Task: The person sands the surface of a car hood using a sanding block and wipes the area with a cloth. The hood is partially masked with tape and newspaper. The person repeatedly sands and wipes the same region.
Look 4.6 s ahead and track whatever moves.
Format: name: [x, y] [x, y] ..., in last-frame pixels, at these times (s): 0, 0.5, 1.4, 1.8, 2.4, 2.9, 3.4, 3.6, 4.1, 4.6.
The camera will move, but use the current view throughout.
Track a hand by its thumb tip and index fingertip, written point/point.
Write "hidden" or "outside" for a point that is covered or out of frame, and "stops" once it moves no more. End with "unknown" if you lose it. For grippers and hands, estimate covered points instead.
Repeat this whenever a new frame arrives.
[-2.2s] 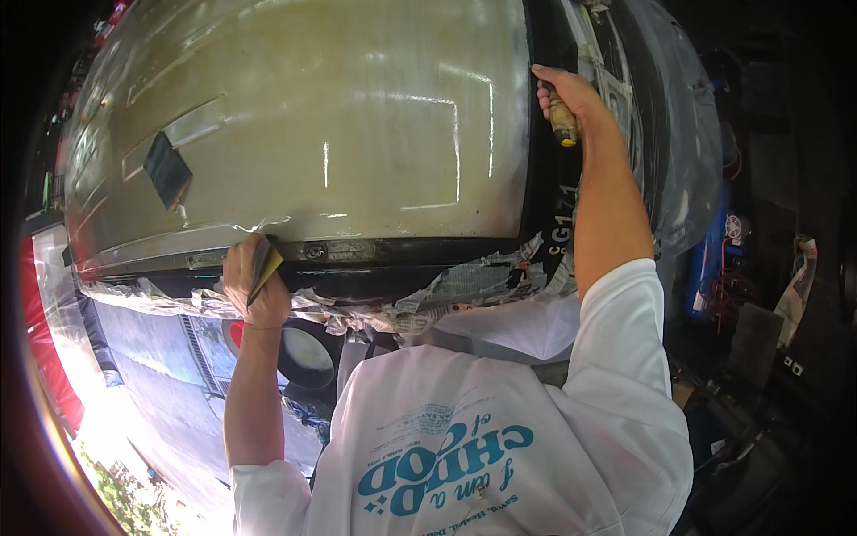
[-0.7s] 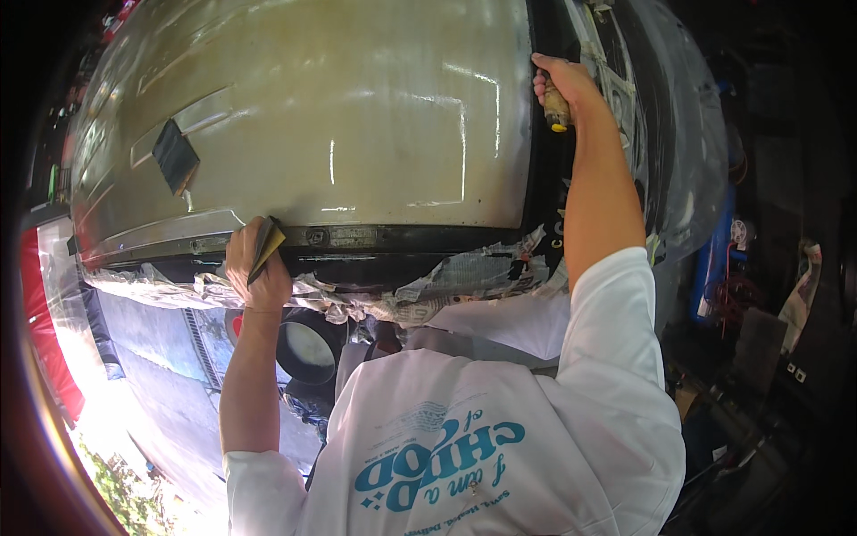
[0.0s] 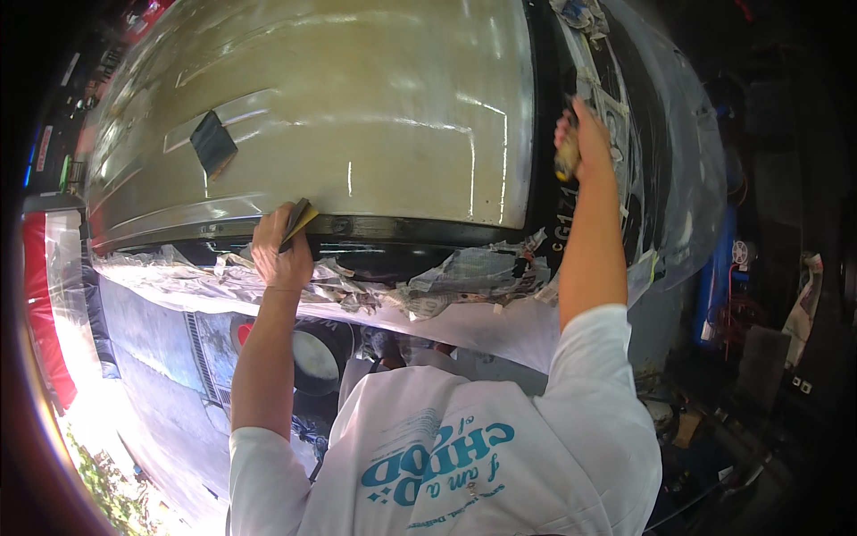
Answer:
yellow-handled putty knife: [568, 145] [586, 350] [573, 200] [572, 203] [571, 206] [531, 240] [517, 229] stops
folded black and yellow sandpaper pad: [297, 222] [293, 198] [293, 201] [287, 201] [281, 200] [269, 203] [263, 207] [264, 210] [254, 211] [255, 209]
left hand: [297, 221]/[294, 203] [296, 204]/[289, 193] [296, 203]/[291, 193] [293, 199]/[289, 193] [291, 196]/[285, 190] [287, 197]/[272, 192] [280, 199]/[268, 190] [283, 201]/[271, 190] [275, 202]/[266, 191] [275, 200]/[263, 191]
right hand: [572, 100]/[567, 116] [604, 337]/[597, 337] [566, 206]/[583, 190] [529, 229]/[523, 195] [559, 212]/[574, 208] [527, 247]/[539, 222] [516, 242]/[522, 221] stops

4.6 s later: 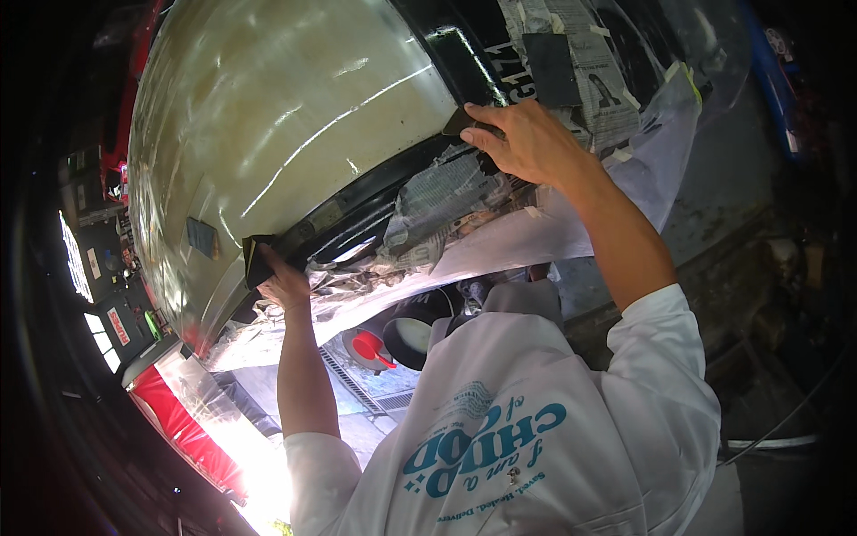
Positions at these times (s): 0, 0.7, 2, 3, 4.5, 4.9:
yellow-handled putty knife: [465, 125] [455, 106] [438, 76] [423, 58] [395, 11] [392, 9]
folded black and yellow sandpaper pad: [257, 259] [256, 261] [262, 271] [265, 278] [273, 291] [277, 296]
left hand: [263, 243]/[258, 240] [264, 245]/[260, 241] [265, 251]/[267, 245] [265, 260]/[269, 250] [270, 269]/[280, 259] [273, 271]/[282, 264]
right hand: [468, 136]/[475, 113] [459, 114]/[467, 96] [440, 84]/[448, 67] [425, 64]/[437, 46] [397, 16]/[412, 8] [391, 7]/outside

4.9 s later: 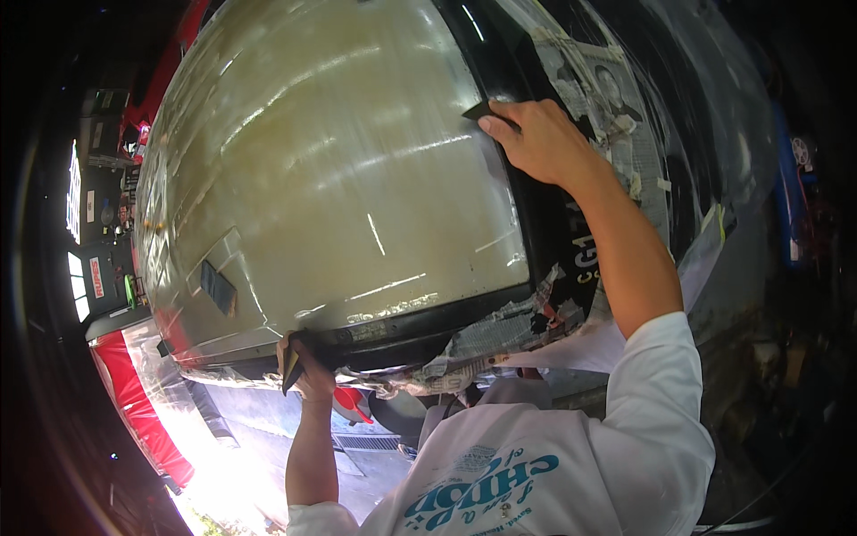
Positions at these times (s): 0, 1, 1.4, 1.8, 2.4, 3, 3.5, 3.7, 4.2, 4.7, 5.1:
yellow-handled putty knife: [485, 114] [467, 69] [462, 52] [455, 35] [449, 24] [464, 27] [487, 32] [663, 159] [605, 422] [583, 462] [619, 421]
folded black and yellow sandpaper pad: [291, 366] [294, 375] [296, 377] [300, 374] [303, 376] [306, 365] [310, 342] [308, 326] [297, 302] [293, 295] [304, 290]
left hand: [291, 342]/[299, 333] [295, 348]/[304, 341] [296, 348]/[305, 339] [302, 348]/[304, 338] [304, 348]/[307, 339] [306, 341]/[306, 333] [311, 336]/[305, 323] [311, 326]/[303, 315] [297, 307]/[293, 299] [296, 302]/[298, 301] [306, 294]/[304, 297]
right hand: [487, 117]/[498, 101] [468, 73]/[481, 63] [458, 58]/[475, 51] [453, 40]/[464, 36] [447, 27]/[461, 23] outside [475, 55]/outside [644, 170]/[670, 103] [712, 481]/[720, 472] [599, 444]/[595, 447] [618, 407]/[622, 406]

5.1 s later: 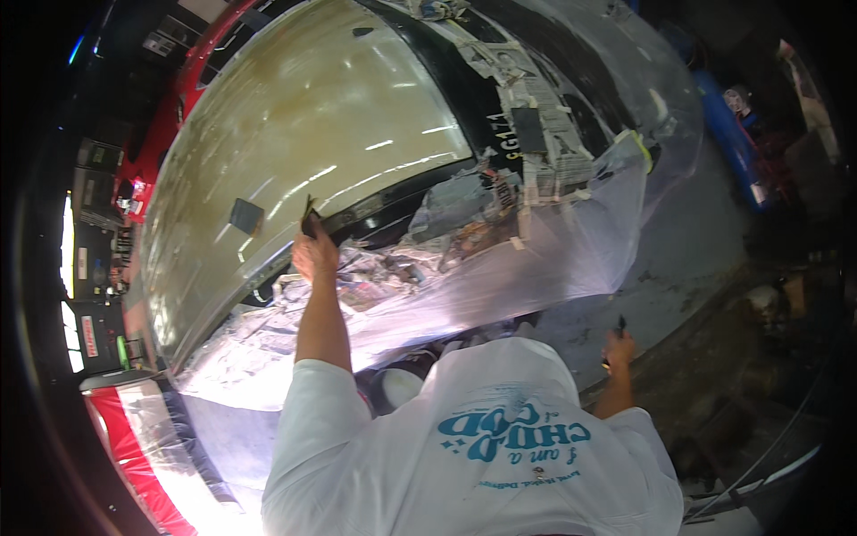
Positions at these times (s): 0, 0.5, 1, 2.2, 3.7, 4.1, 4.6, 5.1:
yellow-handled putty knife: [615, 343] [603, 233] [520, 125] [515, 148] stops
folded black and yellow sandpaper pad: [311, 220] [308, 219] [315, 215] [290, 259] [437, 356] [461, 354] [409, 379] [390, 357]
lime green cloth: hidden hidden hidden hidden hidden hidden [392, 412] [382, 429]
left hand: [313, 215]/[309, 233] [310, 220]/[303, 218] [318, 220]/[311, 223] [301, 252]/[310, 250] [413, 399]/[410, 400] [434, 373]/[427, 373] [393, 418]/[395, 411] [369, 434]/[373, 420]
right hand: [609, 331]/[614, 332] [597, 226]/[600, 221] [514, 134]/[529, 125] [536, 276]/[536, 260] [432, 355]/[434, 353] [457, 355]/[459, 352] [408, 381]/[404, 376] [388, 427]/[377, 423]

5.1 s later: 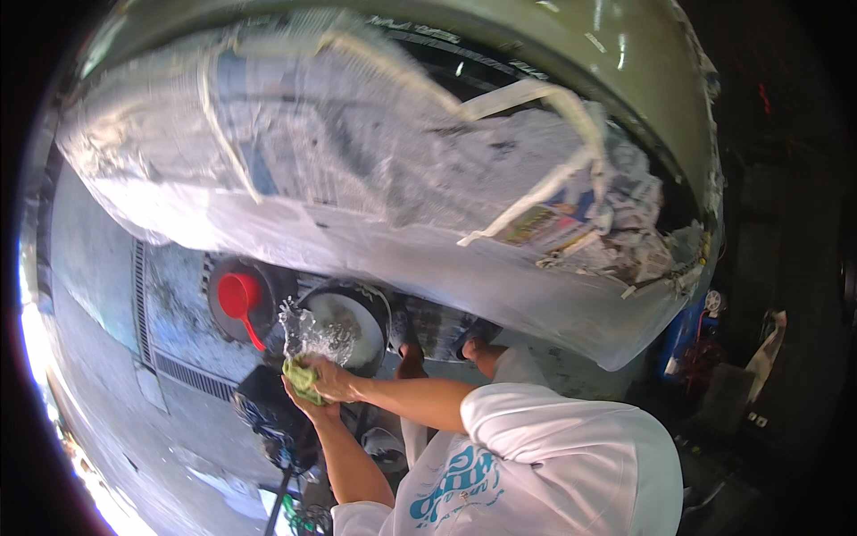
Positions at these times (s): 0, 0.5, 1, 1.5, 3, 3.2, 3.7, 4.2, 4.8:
folded black and yellow sandpaper pad: [430, 314] [666, 271] [667, 341] [684, 341] [702, 202] [728, 205] [695, 288] [717, 266] [743, 237]
lime green cloth: [304, 379] [564, 125] [665, 144] [701, 215] [635, 160] [630, 161] [621, 157] [553, 114] [637, 163]
left hand: [285, 379]/[296, 358] [572, 108]/[522, 36] [657, 164]/[667, 134] [699, 219]/[701, 192] [629, 182]/[640, 124] [625, 182]/[635, 124] [610, 176]/[631, 122] [560, 129]/[555, 82] [641, 192]/[631, 121]
right hand: [313, 379]/[298, 364] [659, 291]/[655, 244] [672, 338]/[664, 326] [686, 337]/[680, 328] [702, 203]/[706, 188] [726, 215]/[731, 197] [696, 308]/[691, 289] [695, 174]/[688, 149] [738, 237]/[733, 222]

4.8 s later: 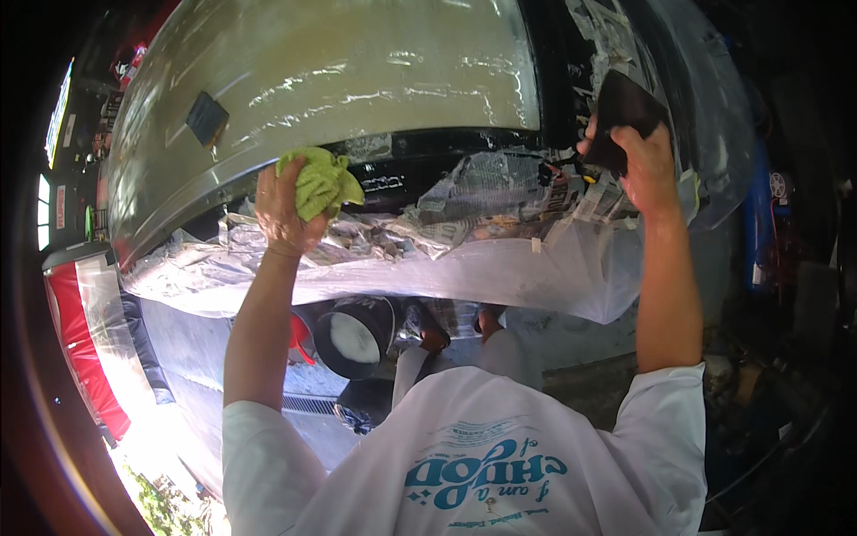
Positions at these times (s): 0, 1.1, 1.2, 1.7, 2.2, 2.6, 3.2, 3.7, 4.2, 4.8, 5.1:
folded black and yellow sandpaper pad: [624, 118] [531, 129] [540, 133] [493, 130] [475, 130] [454, 135] [453, 126] [499, 123] [468, 122] [425, 122] [417, 119]
left hand: [330, 205]/[299, 156] [324, 218]/[291, 158] [326, 219]/[292, 160] [327, 217]/[294, 158] [326, 217]/[295, 158] [328, 213]/[300, 155] [332, 207]/[304, 157] [340, 209]/[307, 157] [342, 209]/[309, 155] [346, 206]/[314, 153] [350, 203]/[316, 154]
right hand: [609, 124]/[592, 104] [520, 134]/[524, 121] [523, 139]/[527, 124] [490, 139]/[492, 122] [481, 140]/[483, 123] [465, 144]/[461, 125] [450, 136]/[450, 119] [483, 133]/[482, 115] [455, 137]/[458, 119] [427, 135]/[430, 112] [421, 135]/[424, 113]

